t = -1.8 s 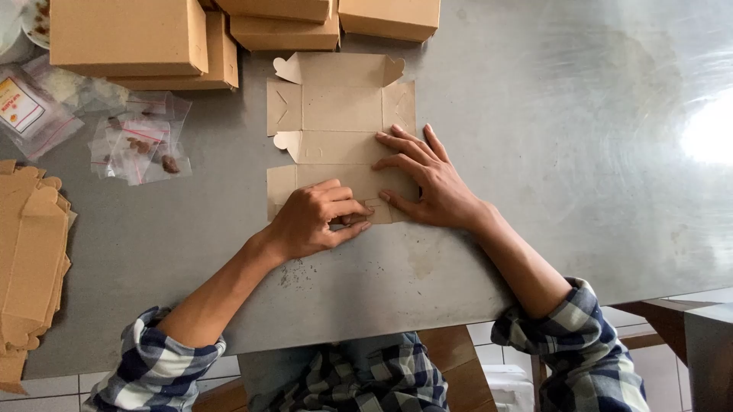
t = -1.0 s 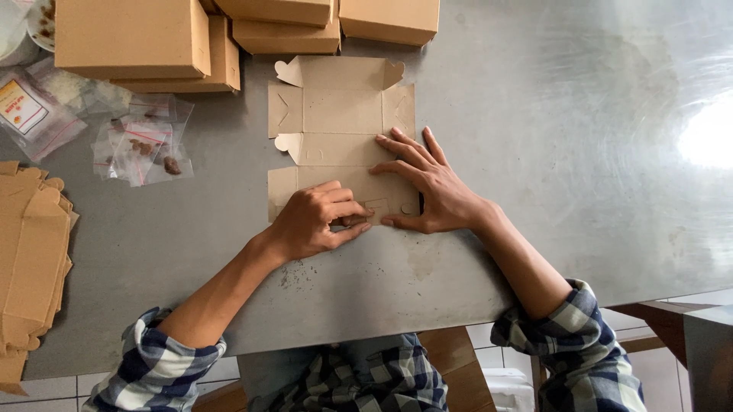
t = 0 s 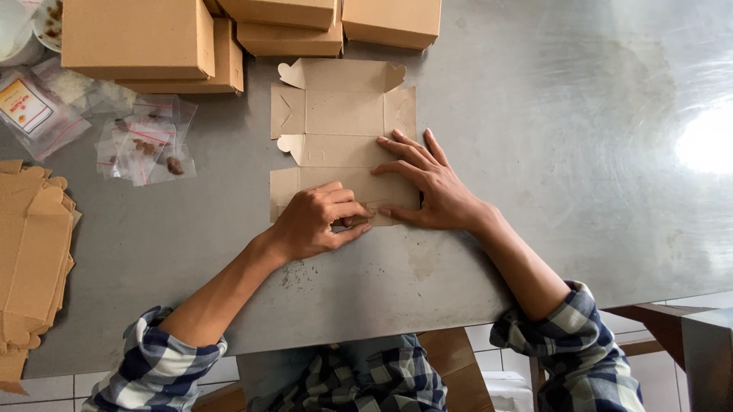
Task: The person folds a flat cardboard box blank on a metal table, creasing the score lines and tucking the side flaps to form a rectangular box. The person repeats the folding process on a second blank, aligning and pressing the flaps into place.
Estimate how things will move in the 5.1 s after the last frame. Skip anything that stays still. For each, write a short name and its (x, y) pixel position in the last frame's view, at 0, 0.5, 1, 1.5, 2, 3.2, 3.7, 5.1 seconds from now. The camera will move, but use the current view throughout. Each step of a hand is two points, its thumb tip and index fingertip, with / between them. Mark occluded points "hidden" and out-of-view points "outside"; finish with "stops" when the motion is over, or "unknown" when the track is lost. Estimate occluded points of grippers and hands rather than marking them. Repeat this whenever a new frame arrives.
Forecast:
flat brown cardboard box blank: (344, 148) (343, 149) (343, 148) (344, 148) (343, 147) (325, 156) (333, 147) (342, 145)
left hand: (367, 227)/(363, 222) (366, 227)/(363, 222) (367, 227)/(364, 222) (367, 227)/(363, 222) (368, 227)/(364, 222) (297, 158)/(301, 156) (300, 184)/(306, 181) (307, 221)/(307, 187)
right hand: (382, 212)/(373, 173) (384, 227)/(371, 175) (386, 206)/(374, 176) (384, 209)/(373, 177) (386, 224)/(373, 177) (301, 233)/(297, 224) (306, 228)/(306, 220) (319, 221)/(315, 208)

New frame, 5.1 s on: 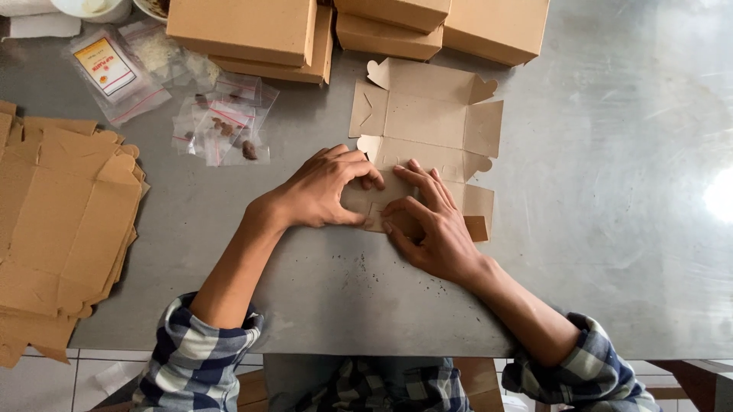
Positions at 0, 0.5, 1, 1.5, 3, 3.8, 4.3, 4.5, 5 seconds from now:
left hand: (373, 227)/(375, 191) (382, 206)/(378, 189) (376, 227)/(380, 190) (375, 232)/(378, 190) (374, 228)/(379, 190) (374, 218)/(377, 190) (376, 215)/(375, 192) (372, 219)/(377, 191) (373, 229)/(376, 191)

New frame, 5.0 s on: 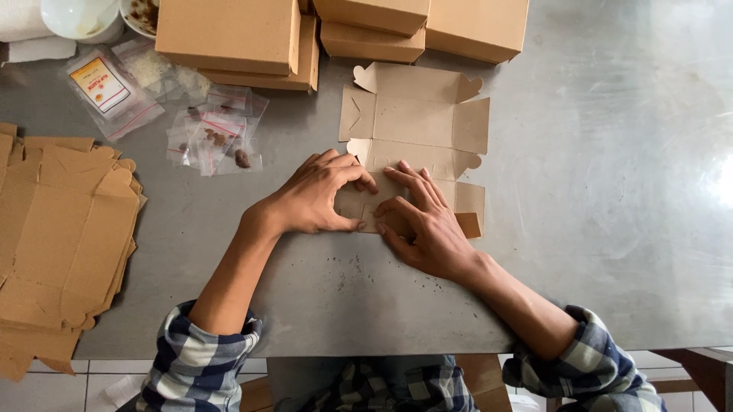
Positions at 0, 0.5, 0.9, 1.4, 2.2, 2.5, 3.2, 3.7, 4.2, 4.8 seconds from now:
flat brown cardboard box blank: (411, 154) (412, 155) (413, 155) (412, 154) (412, 157) (412, 159) (418, 169) stops
left hand: (366, 230)/(368, 193) (369, 219)/(369, 193) (369, 220)/(369, 193) (368, 234)/(368, 193) (375, 216)/(364, 196) (391, 231)/(364, 209) (358, 245)/(379, 248) (371, 243)/(380, 227) (371, 250)/(381, 226) (413, 250)/(432, 225)
right hand: (379, 229)/(377, 216) (380, 229)/(375, 216) (381, 229)/(376, 216) (380, 228)/(377, 215) (383, 234)/(381, 215) (435, 240)/(435, 201) (476, 273)/(474, 261) (479, 266)/(481, 244) (446, 265)/(452, 247) (448, 270)/(482, 239)

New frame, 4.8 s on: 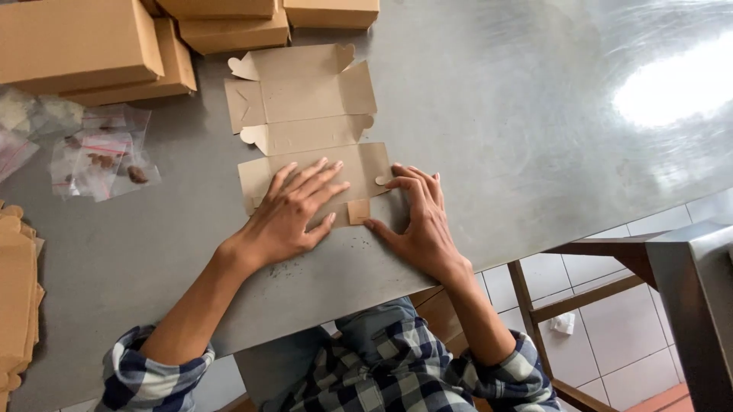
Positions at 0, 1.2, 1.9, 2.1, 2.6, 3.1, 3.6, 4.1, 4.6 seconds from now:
left hand: (332, 217)/(345, 189) (355, 236)/(348, 166) (361, 242)/(354, 172) (361, 243)/(355, 171) unknown
right hand: (367, 225)/(388, 187) (357, 204)/(342, 94) (361, 193)/(344, 95) (355, 176)/(345, 96) (354, 158)/(347, 96) (365, 196)/(344, 97) (358, 191)/(346, 96) (354, 155)/(345, 96) (356, 174)/(346, 97)

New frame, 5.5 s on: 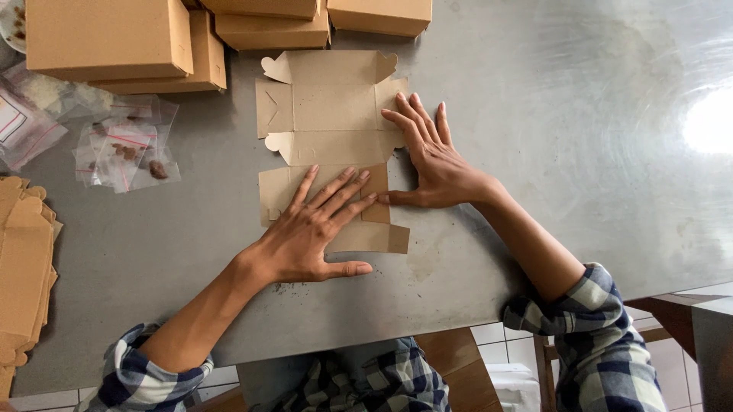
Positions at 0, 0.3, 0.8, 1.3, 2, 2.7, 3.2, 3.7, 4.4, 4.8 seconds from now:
left hand: (374, 274)/(378, 193) (373, 276)/(378, 194) (373, 275)/(377, 194) (373, 274)/(377, 194) (371, 275)/(377, 194) (372, 276)/(377, 195) (291, 183)/(313, 180) (267, 187)/(256, 173) (302, 180)/(278, 178) (300, 180)/(273, 167)
right hand: (377, 207)/(381, 114) (380, 178)/(388, 112) (381, 185)/(384, 113) (382, 217)/(380, 114) (379, 195)/(384, 112) (381, 182)/(385, 114) (383, 225)/(377, 117) (345, 208)/(334, 195) (325, 190)/(306, 187) (325, 189)/(308, 188)

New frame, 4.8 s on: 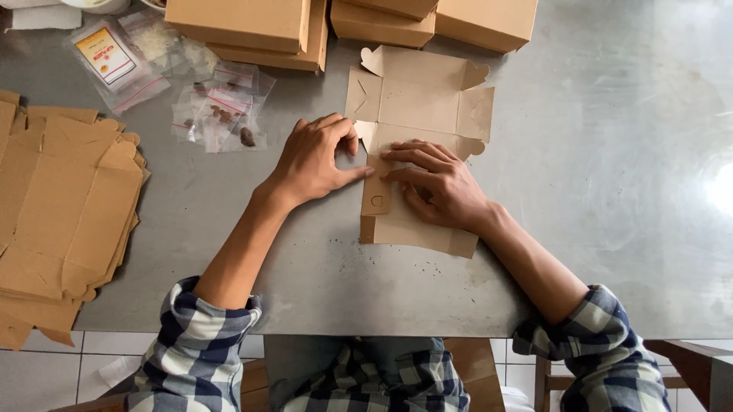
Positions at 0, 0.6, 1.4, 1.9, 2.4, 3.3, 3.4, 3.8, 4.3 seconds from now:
left hand: (376, 172)/(352, 154) (369, 207)/(349, 168) (372, 160)/(352, 149) (374, 190)/(351, 159) (367, 208)/(351, 168) (375, 185)/(353, 160) (376, 194)/(354, 162) (367, 211)/(355, 165) (372, 175)/(352, 156)
right hand: (404, 183)/(387, 180) (401, 204)/(389, 198) (399, 215)/(389, 208) stops

